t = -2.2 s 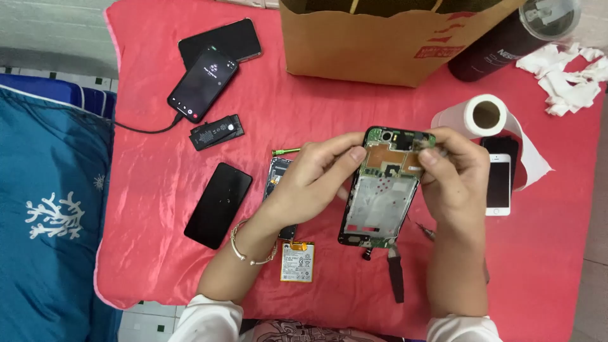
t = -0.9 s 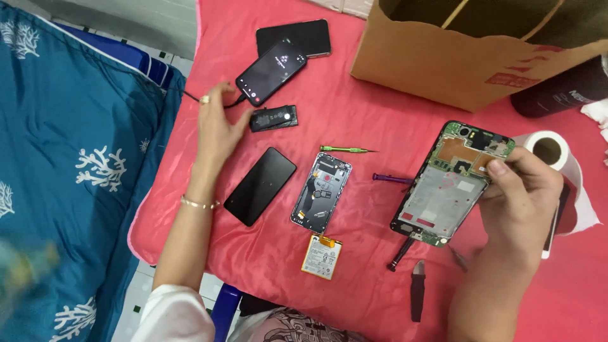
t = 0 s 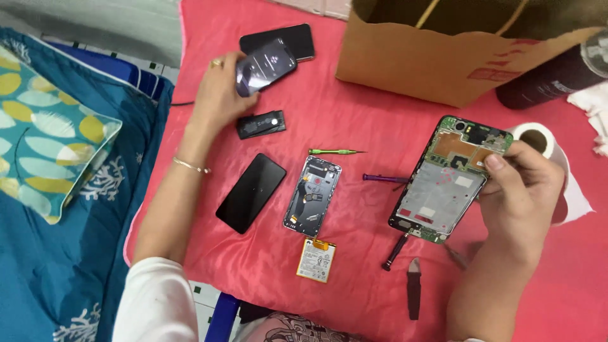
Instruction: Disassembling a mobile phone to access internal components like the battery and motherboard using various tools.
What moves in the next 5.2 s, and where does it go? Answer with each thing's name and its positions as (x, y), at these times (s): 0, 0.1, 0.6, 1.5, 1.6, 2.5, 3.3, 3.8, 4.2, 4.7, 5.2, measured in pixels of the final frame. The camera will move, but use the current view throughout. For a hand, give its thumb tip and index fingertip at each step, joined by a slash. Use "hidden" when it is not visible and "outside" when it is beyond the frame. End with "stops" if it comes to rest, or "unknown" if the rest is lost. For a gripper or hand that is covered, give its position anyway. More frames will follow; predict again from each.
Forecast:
opened phone chassis with green motherboard: (449, 179) (454, 178) (449, 181) (410, 188) (411, 190) (277, 180) (280, 196) (290, 248) (315, 235) (351, 235) (353, 240)
white battery with yellow edges: (315, 260) (315, 260) (315, 260) (315, 260) (315, 260) (319, 265) (346, 272) (353, 278) (360, 275) (347, 256) (350, 255)
smartphone with lit screen and charging cable: (263, 66) (269, 49) (284, 40) (285, 56) stops
left hand: (253, 94)/(243, 57) (256, 77)/(250, 34) (279, 62)/(280, 3) (406, 172)/(416, 167) (405, 176)/(413, 170) (265, 173)/(288, 168) (254, 175)/(299, 185) (269, 223)/(307, 242) (302, 220)/(306, 221) (344, 226)/(352, 224) (276, 118)/(275, 94)
right hand: (495, 161)/(491, 153) (503, 160)/(501, 149) (499, 162)/(497, 150) (444, 182)/(438, 179) (438, 183)/(440, 187) (314, 273)/(331, 238) (364, 262)/(363, 249) (361, 269)/(362, 255) (372, 262)/(375, 245) (359, 243)/(370, 233) (363, 244)/(365, 234)

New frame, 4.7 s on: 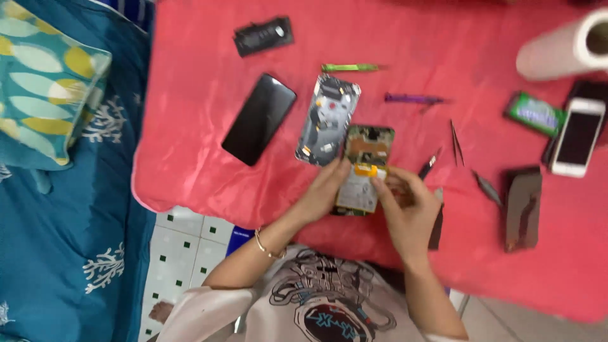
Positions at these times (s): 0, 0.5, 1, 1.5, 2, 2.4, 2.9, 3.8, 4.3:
opened phone chassis with green motherboard: (364, 166) (366, 173) (366, 173) (366, 173) (366, 173) (366, 173) (366, 173) (386, 160) (391, 160)
white battery with yellow edges: (359, 188) (358, 185) (361, 182) (363, 182) (365, 184) (364, 186) (367, 188) (391, 175) (394, 178)
left hand: (357, 166)/(365, 157) (260, 20)/outside outside outside outside outside outside (375, 176)/(385, 137) (376, 161)/(390, 133)
right hand: (374, 181)/(387, 169) (377, 176)/(379, 165) (373, 176)/(377, 164) (376, 175)/(379, 163) (378, 178)/(382, 165) (377, 180)/(381, 166) (380, 181)/(382, 169) (409, 166)/(420, 156) (414, 167)/(416, 164)

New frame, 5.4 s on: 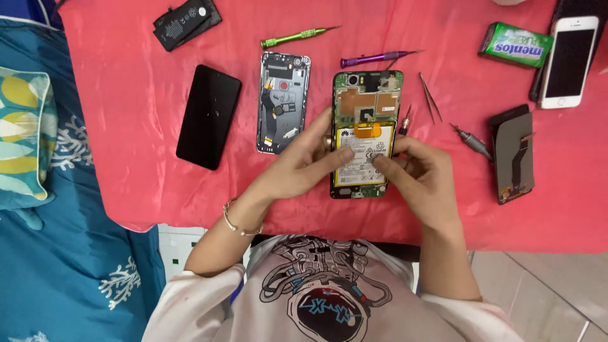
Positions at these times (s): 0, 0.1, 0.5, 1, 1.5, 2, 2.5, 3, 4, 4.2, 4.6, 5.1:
opened phone chassis with green motherboard: (364, 134) (364, 133) (368, 129) (372, 142) (370, 141) (369, 142) (362, 142) (365, 138) (348, 122) (349, 125) (354, 128) (336, 123)
white battery with yellow edges: (363, 155) (362, 154) (366, 150) (367, 163) (361, 162) (360, 163) (356, 163) (362, 159) (351, 142) (352, 143) (357, 150) (338, 141)
left hand: (352, 155)/(354, 95) (352, 153)/(355, 94) (349, 151)/(360, 104) (349, 165)/(360, 119) (349, 142)/(362, 127) (347, 138)/(363, 122) (345, 134)/(361, 123) (349, 159)/(350, 115) (340, 137)/(352, 117) (340, 140)/(354, 119) (343, 147)/(348, 115) (315, 126)/(321, 92)
right hand: (378, 166)/(382, 160) (376, 164)/(380, 162) (374, 159)/(377, 151) (374, 155)/(380, 144) (369, 154)/(379, 148) (366, 156)/(377, 152) (360, 151)/(367, 146) (369, 151)/(394, 115) (339, 165)/(355, 130) (339, 166)/(364, 120) (354, 168)/(364, 122) (336, 148)/(336, 116)

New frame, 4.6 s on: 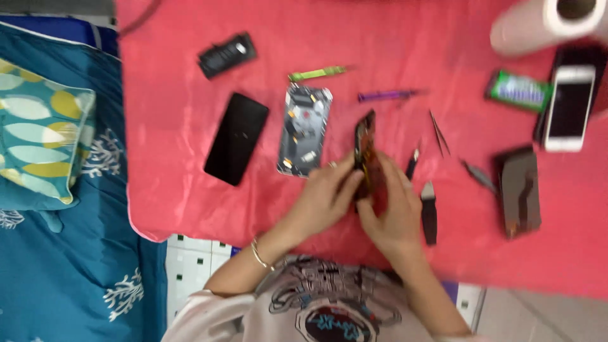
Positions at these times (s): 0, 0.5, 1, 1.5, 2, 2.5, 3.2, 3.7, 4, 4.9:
opened phone chassis with green motherboard: (368, 160) (347, 152) (346, 144) (355, 153) (368, 170) (365, 174) (354, 164) (365, 166) (365, 166) (363, 162)
white battery with yellow edges: (371, 181) (355, 172) (352, 161) (358, 176) (367, 189) (369, 191) (384, 199) (365, 187) (362, 187) (360, 180)
left hand: (358, 177)/(364, 149) (333, 158)/(340, 128) (325, 148)/(336, 119) (332, 154)/(347, 135) (346, 182)/(359, 160) (346, 182)/(355, 165) (332, 168)/(344, 153) (337, 172)/(350, 156) (345, 178)/(356, 157) (345, 181)/(351, 146)
right hand: (366, 197)/(378, 156) (350, 177)/(351, 148) (345, 179)/(351, 148) (347, 186)/(360, 151) (357, 197)/(371, 165) (363, 195)/(378, 162) (386, 196)/(399, 177) (387, 185)/(392, 172) (379, 185)/(388, 174) (373, 189)/(379, 169)

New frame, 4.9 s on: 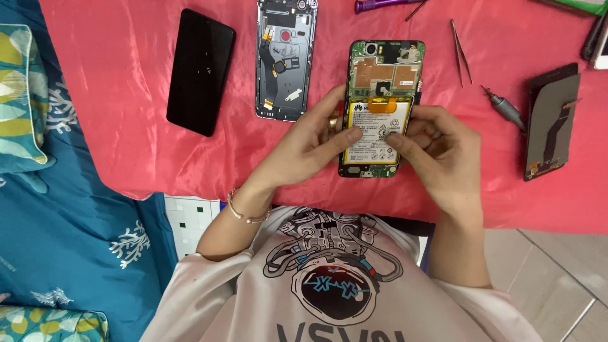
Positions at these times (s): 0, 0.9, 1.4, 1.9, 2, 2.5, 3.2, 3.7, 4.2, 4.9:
opened phone chassis with green motherboard: (380, 108) (386, 118) (379, 124) (380, 121) (379, 119) (379, 110) (371, 106) (364, 98) stops
white battery with yellow edges: (376, 132) (377, 143) (372, 148) (371, 146) (369, 144) (372, 135) (369, 124) (360, 114) stops
black flex ribbon cable: (269, 70) (269, 70) (269, 70) (269, 70) (269, 70) (269, 70) (269, 70) (269, 70) (271, 84) (277, 98)
left hand: (358, 136)/(367, 89) (362, 139)/(371, 117) (368, 136)/(372, 113) (364, 120)/(366, 110) (363, 116)/(366, 108) (365, 101)/(368, 98) (366, 117)/(345, 81) (252, 40)/(254, 7) (259, 45)/(254, 41) (252, 75)/(255, 71)
right hand: (392, 142)/(401, 117) (377, 149)/(399, 144) (369, 153)/(391, 147) (369, 153)/(391, 146) (365, 151)/(391, 146) (373, 142)/(391, 133) (377, 128)/(405, 89) (374, 130)/(389, 106) (381, 131)/(388, 110) (390, 125)/(394, 107)

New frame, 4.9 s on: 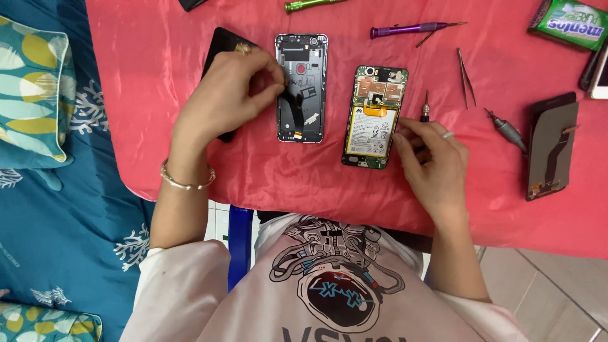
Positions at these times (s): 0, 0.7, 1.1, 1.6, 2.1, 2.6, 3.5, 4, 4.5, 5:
black flex ribbon cable: (295, 110) (297, 114) (360, 132) (346, 130) (353, 116) (354, 126) (360, 127) (361, 128) (361, 130) (354, 130)
left hand: (274, 89)/(277, 85) (279, 101)/(280, 83) (349, 113)/(357, 102) (355, 102)/(360, 92) (354, 125)/(358, 108) (351, 113)/(355, 91) (357, 105)/(357, 97) (357, 107)/(359, 104) (354, 112)/(355, 104) (348, 114)/(352, 104)
right hand: (397, 139)/(401, 123) (411, 138)/(416, 122) (366, 159)/(378, 132) (354, 161)/(362, 142) (369, 156)/(373, 142) (380, 161)/(382, 145) (361, 155)/(359, 150) (361, 155)/(363, 154) (366, 154)/(365, 151) (362, 119)/(355, 110)

